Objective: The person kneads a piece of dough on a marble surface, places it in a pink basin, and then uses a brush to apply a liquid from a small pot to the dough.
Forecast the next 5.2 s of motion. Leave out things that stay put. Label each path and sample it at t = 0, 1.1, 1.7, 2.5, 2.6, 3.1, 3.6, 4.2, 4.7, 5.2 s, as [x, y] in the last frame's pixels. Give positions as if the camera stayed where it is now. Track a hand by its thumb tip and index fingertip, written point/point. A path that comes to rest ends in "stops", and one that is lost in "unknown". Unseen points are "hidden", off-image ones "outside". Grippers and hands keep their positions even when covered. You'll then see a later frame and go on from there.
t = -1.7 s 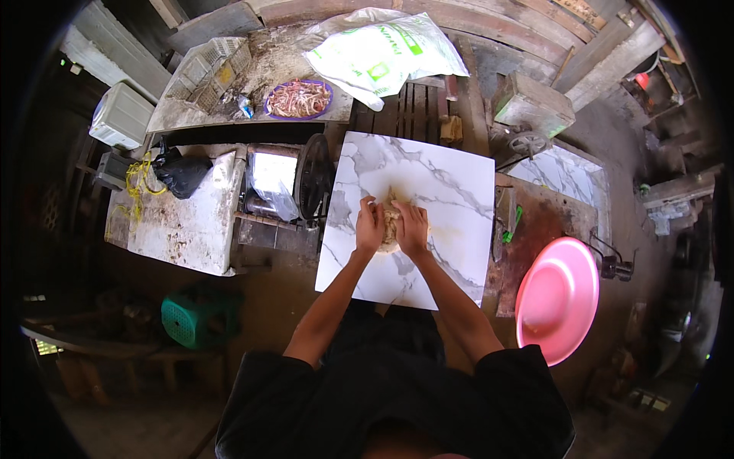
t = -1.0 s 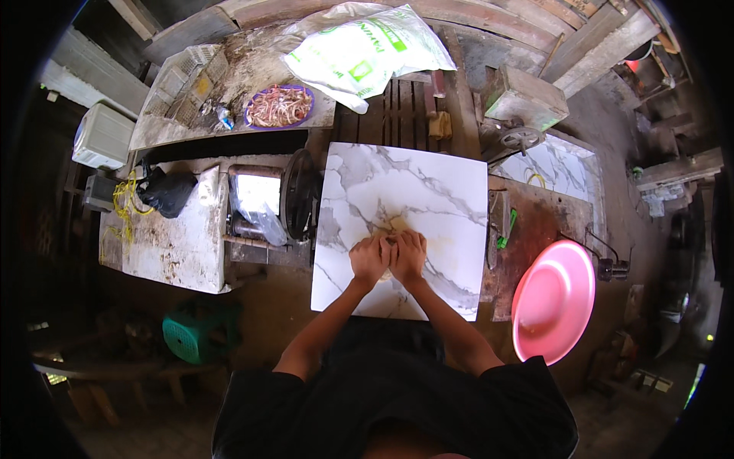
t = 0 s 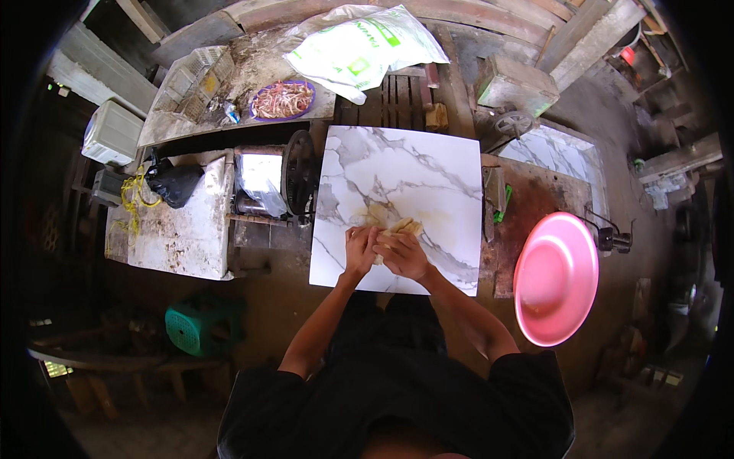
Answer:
pale yellow lump of dough: [384, 242] [374, 250] [378, 222] [373, 210] [373, 212] [397, 211] [388, 225] [391, 248] [389, 217] [386, 237]
left hand: [374, 229]/[380, 231] [359, 237]/[361, 234] [376, 247]/[362, 211] [371, 224]/[363, 203] [367, 219]/[360, 201] [380, 221]/[377, 208] [376, 213]/[382, 215] [378, 238]/[382, 235] [374, 192]/[375, 192] [378, 232]/[379, 229]
right hand: [386, 254]/[379, 246] [377, 238]/[378, 235] [379, 253]/[385, 200] [376, 227]/[381, 201] [375, 224]/[379, 200] [400, 221]/[397, 202] [391, 217]/[388, 209] [400, 250]/[397, 245] [408, 204]/[406, 195] [393, 229]/[391, 228]

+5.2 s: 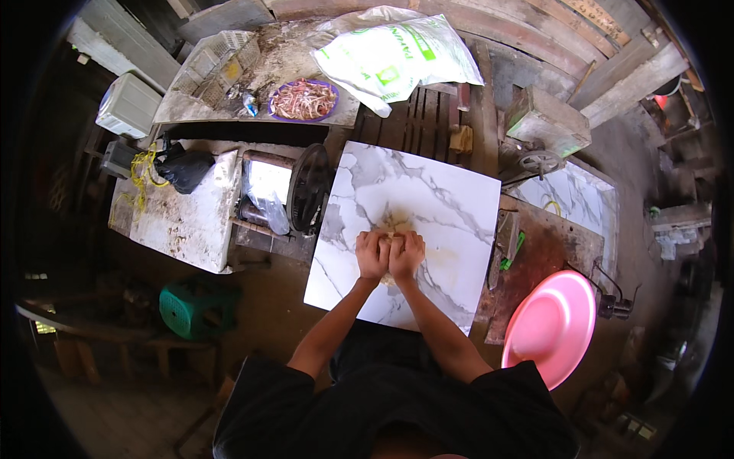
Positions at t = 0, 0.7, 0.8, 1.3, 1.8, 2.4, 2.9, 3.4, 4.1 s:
pale yellow lump of dough: [390, 249] [379, 230] [381, 229] [400, 254] [395, 258] [390, 239] [389, 227] [391, 255] [393, 197]
left hand: [383, 243]/[384, 240] [363, 204]/[370, 203] [368, 205]/[375, 208] [391, 239]/[390, 235] [381, 248]/[382, 241] [376, 216]/[373, 208] [381, 231]/[374, 217] [375, 240]/[376, 245] [365, 194]/[368, 204]
right hand: [398, 242]/[397, 241] [382, 230]/[388, 232] [382, 245]/[385, 246] [414, 240]/[415, 232] [410, 251]/[410, 253] [404, 222]/[405, 215] [390, 236]/[397, 220] [397, 249]/[401, 248] [391, 205]/[401, 212]

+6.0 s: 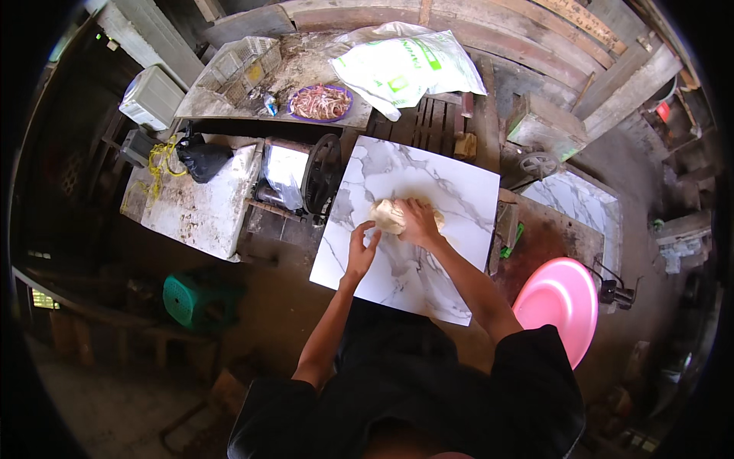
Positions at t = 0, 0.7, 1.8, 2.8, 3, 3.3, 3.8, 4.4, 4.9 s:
pale yellow lump of dough: [396, 217] [421, 235] [406, 265] [407, 267] [404, 268] [401, 274] [413, 220] [411, 239] [409, 260]
left hand: [378, 233]/[374, 225] [431, 233]/[430, 216] [392, 253]/[395, 250] [400, 259]/[403, 258] [393, 261]/[397, 262] [388, 262]/[390, 264] [397, 222]/[393, 224] [405, 240]/[406, 233] [399, 249]/[396, 255]
right hand: [401, 237]/[397, 207] [405, 247]/[426, 236] [414, 247]/[416, 250] [409, 269]/[413, 259] [410, 271]/[412, 266] [407, 264]/[411, 264] [413, 224]/[417, 219] [412, 244]/[416, 232] [416, 253]/[418, 250]

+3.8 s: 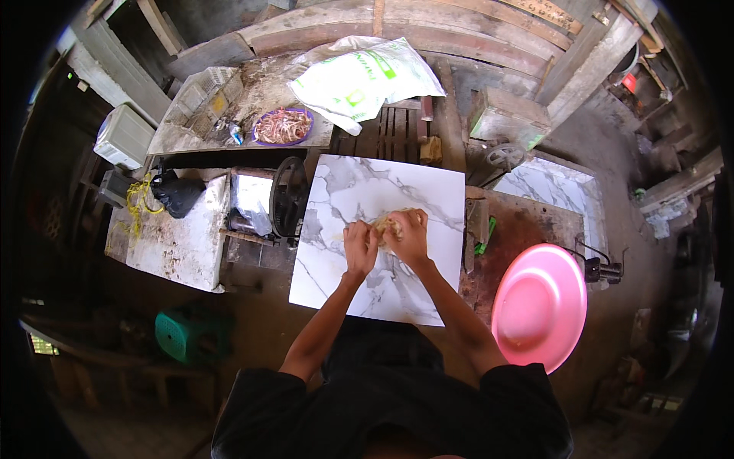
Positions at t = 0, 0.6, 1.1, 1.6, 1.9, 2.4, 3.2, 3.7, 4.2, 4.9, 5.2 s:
pale yellow lump of dough: [390, 231] [392, 249] [392, 270] [406, 226] [391, 250] [384, 259] [381, 268] [374, 244] [378, 256] [377, 237] [400, 238]
left hand: [374, 234]/[371, 237] [385, 251]/[385, 244] [381, 260]/[378, 267] [368, 237]/[371, 239] [362, 246]/[367, 239] [375, 244]/[374, 252] [356, 248]/[364, 256] [368, 243]/[371, 229] [371, 242]/[373, 243] [356, 209]/[368, 216] [389, 233]/[388, 225]
right hand: [391, 235]/[394, 229] [393, 254]/[395, 242] [398, 263]/[399, 259] [376, 242]/[384, 243] [375, 265]/[370, 252] [378, 270]/[390, 247] [383, 250]/[384, 249] [368, 277]/[381, 228] [371, 281]/[378, 243] [374, 257]/[382, 228] [385, 257]/[412, 236]

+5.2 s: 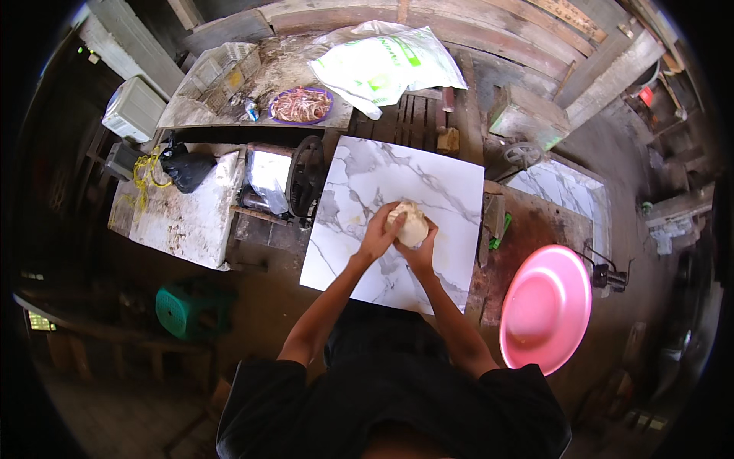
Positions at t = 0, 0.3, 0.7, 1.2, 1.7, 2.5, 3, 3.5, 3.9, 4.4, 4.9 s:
pale yellow lump of dough: [408, 225] [409, 239] [404, 254] [396, 267] [396, 232] [398, 253] [394, 231] [393, 220] [394, 225] [397, 245] [397, 238]
left hand: [398, 219]/[398, 211] [406, 245]/[400, 238] [397, 239]/[393, 233] [376, 243]/[374, 218] [382, 226]/[383, 214] [388, 242]/[390, 242] [381, 214]/[381, 220] [389, 232]/[388, 214] [389, 224]/[390, 221] [392, 227]/[389, 232] [387, 214]/[388, 219]
right hand: [393, 243]/[421, 224] [411, 240]/[422, 235] [411, 237]/[411, 237] [412, 242]/[416, 229] [405, 220]/[406, 211] [404, 241]/[404, 238] [403, 209]/[407, 215] [393, 234]/[399, 221] [400, 224]/[401, 221] [410, 228]/[410, 234] [416, 219]/[416, 225]

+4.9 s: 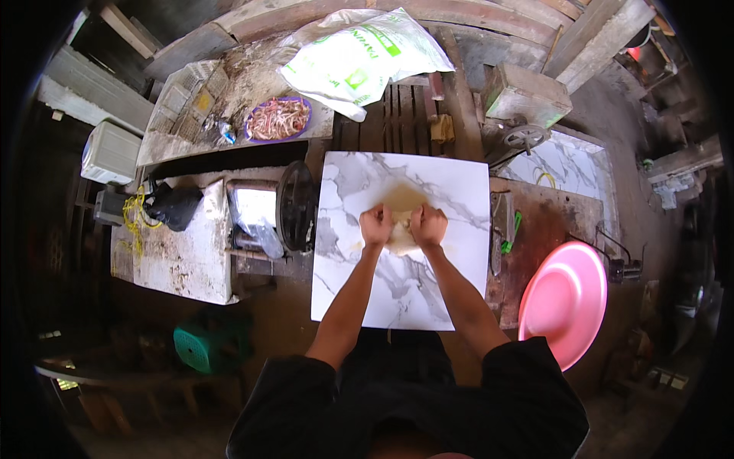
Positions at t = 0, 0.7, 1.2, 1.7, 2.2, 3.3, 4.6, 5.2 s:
pale yellow lump of dough: [401, 232] [402, 236] [403, 246] [404, 245] [423, 214] [393, 250] [416, 217] [405, 230]
left hand: [388, 209]/[390, 213] [395, 227]/[395, 218] [394, 226]/[393, 233] [392, 217]/[389, 227] [374, 200]/[383, 202] [390, 229]/[386, 231] [397, 201]/[397, 194] [396, 207]/[398, 218]
right hand: [418, 210]/[419, 216] [407, 232]/[411, 225] [411, 237]/[410, 236] [413, 227]/[414, 233] [394, 201]/[406, 204] [401, 241]/[399, 236] [411, 219]/[410, 204] [402, 221]/[407, 218]

